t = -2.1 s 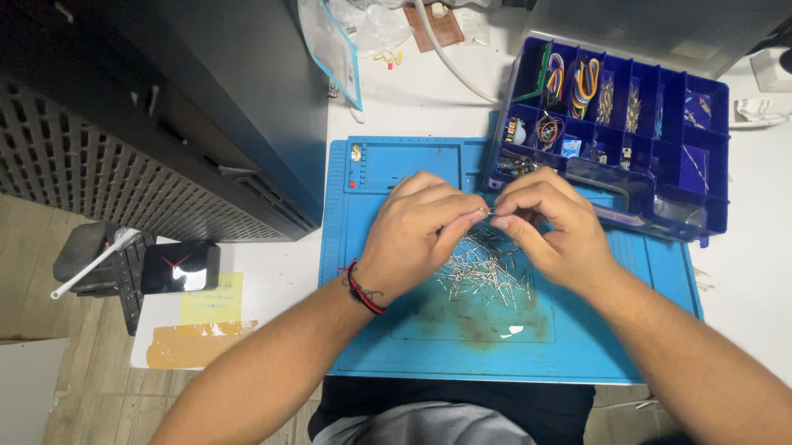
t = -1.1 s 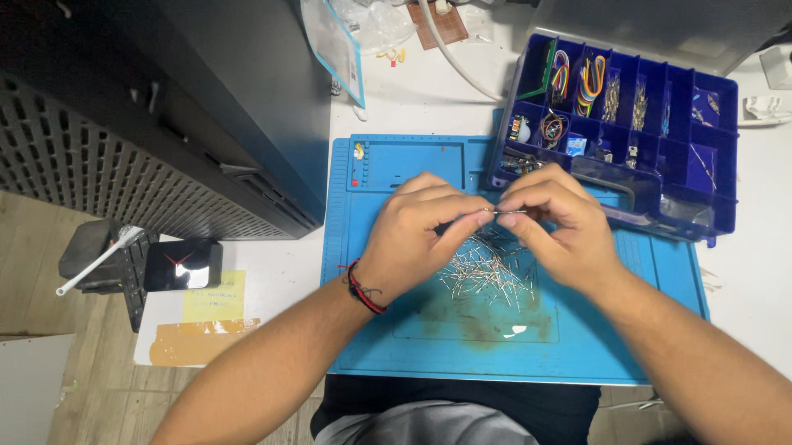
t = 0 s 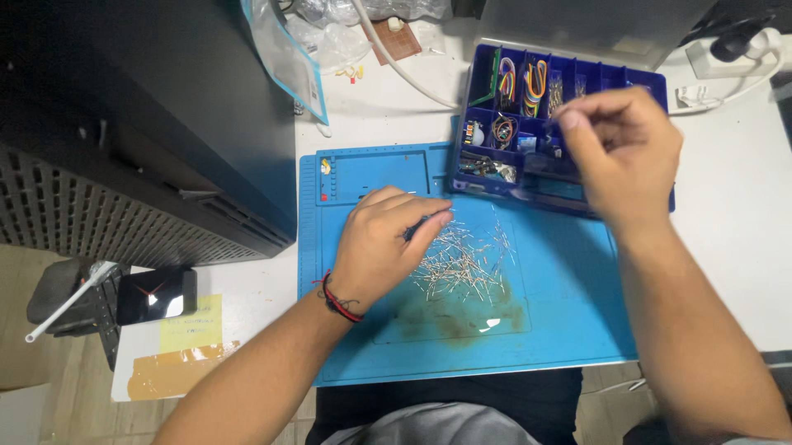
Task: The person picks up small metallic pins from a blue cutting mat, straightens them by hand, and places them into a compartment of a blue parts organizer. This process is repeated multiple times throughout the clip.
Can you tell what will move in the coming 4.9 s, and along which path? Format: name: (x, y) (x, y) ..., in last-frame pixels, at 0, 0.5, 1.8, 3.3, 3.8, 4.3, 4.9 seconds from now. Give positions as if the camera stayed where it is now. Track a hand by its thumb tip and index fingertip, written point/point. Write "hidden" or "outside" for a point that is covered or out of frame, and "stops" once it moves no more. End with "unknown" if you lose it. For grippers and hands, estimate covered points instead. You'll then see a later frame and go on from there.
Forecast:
thin metal pin: hidden hidden hidden (432, 257) (446, 216) (451, 213) (459, 217)
left hand: (448, 218)/(448, 209) (433, 205)/(437, 204) (427, 214)/(430, 198) (417, 204)/(431, 196) (440, 221)/(447, 209) (440, 215)/(447, 208) (446, 218)/(454, 219)
right hand: (567, 112)/(574, 111) (561, 102)/(573, 77) (462, 259)/(466, 245) (440, 255)/(439, 253) (461, 216)/(462, 212) (462, 225)/(463, 209) (458, 222)/(461, 200)

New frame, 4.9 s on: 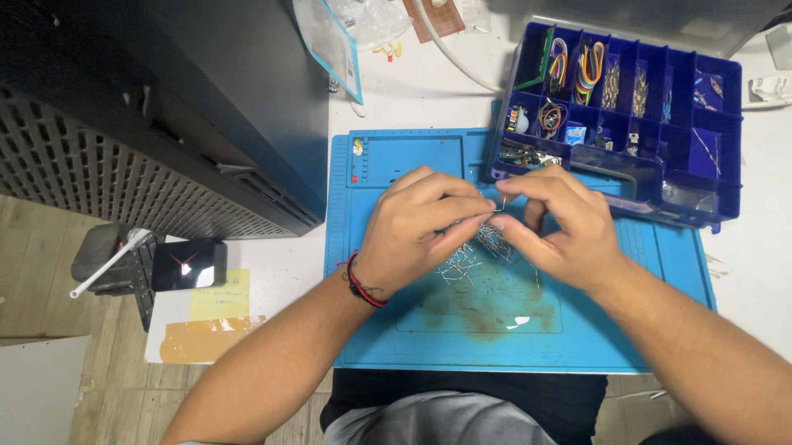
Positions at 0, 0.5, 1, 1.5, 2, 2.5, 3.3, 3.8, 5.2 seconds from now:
right hand: (496, 214)/(501, 190) (494, 216)/(502, 207) (507, 205)/(505, 211) (500, 211)/(505, 206) (504, 210)/(506, 209) (506, 208)/(508, 204) (502, 213)/(510, 209) (506, 216)/(511, 213) (506, 220)/(508, 220)

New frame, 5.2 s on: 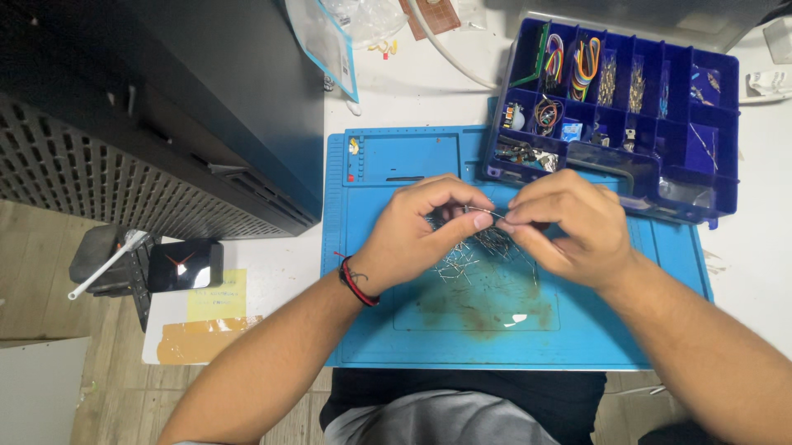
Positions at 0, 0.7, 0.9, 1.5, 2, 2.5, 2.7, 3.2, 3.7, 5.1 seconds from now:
thin metal pin: (489, 211) (491, 212) (490, 209) (496, 220) (490, 210) (494, 208) (492, 205) (486, 194) (492, 209) (485, 205)
left hand: (487, 218)/(491, 208) (484, 213)/(488, 206) (483, 210)/(483, 205) (488, 220)/(486, 215) (483, 215)/(480, 210) (483, 205)/(487, 202) (478, 206)/(487, 203) (469, 197)/(475, 194) (480, 208)/(487, 206) (483, 207)/(485, 201)
right hand: (503, 218)/(505, 218) (502, 214)/(512, 218) (505, 216)/(519, 216) (493, 221)/(501, 222) (497, 216)/(510, 208) (500, 205)/(500, 203) (507, 194)/(506, 199) (522, 187)/(529, 181) (497, 205)/(497, 203) (493, 223)/(499, 174)

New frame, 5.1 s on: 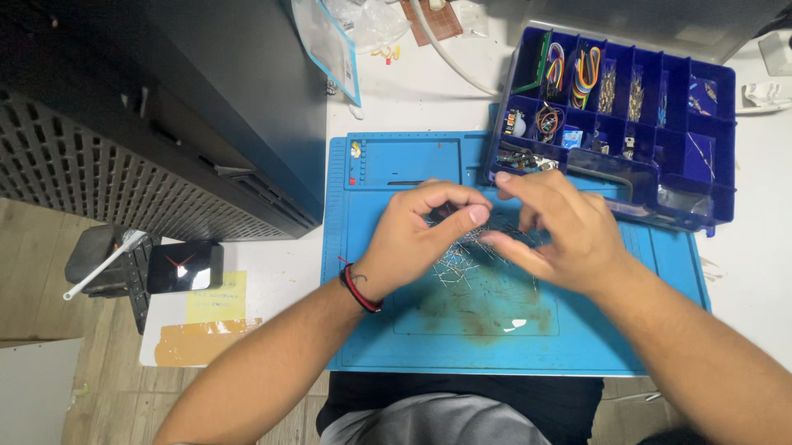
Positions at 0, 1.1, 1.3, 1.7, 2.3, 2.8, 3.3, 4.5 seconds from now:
left hand: (486, 212)/(488, 206) (461, 186)/(471, 180) (455, 180)/(463, 172) (448, 175)/(453, 163) (465, 239)/(466, 221) (467, 230)/(461, 232) (470, 223)/(463, 226) (473, 207)/(477, 200)
right hand: (495, 227)/(502, 180) (625, 106)/(672, 33) (623, 105)/(669, 26) (646, 109)/(691, 116) (513, 247)/(507, 209) (498, 242)/(500, 232) (489, 251)/(495, 233) (514, 200)/(517, 201)

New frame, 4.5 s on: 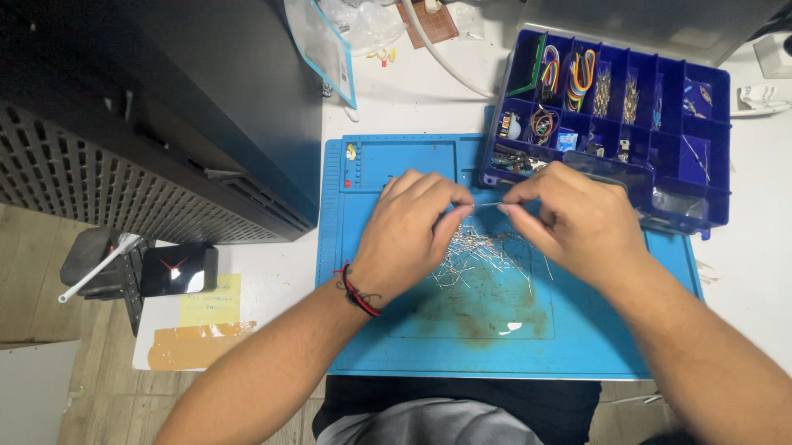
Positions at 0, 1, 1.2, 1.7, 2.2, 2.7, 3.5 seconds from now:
thin metal pin: (488, 204) (487, 215) (487, 218) (490, 222) (496, 222) (491, 211) (497, 218)
left hand: (467, 209)/(471, 202) (483, 223)/(485, 213) (478, 217)/(483, 217) (482, 220)/(486, 222) (480, 220)/(482, 221) (476, 212)/(480, 213) (481, 219)/(486, 216)
right hand: (509, 202)/(511, 203) (493, 213)/(497, 216) (492, 219)/(496, 214) (497, 215)/(497, 217) (503, 215)/(502, 219) (533, 198)/(536, 192) (502, 217)/(506, 211)

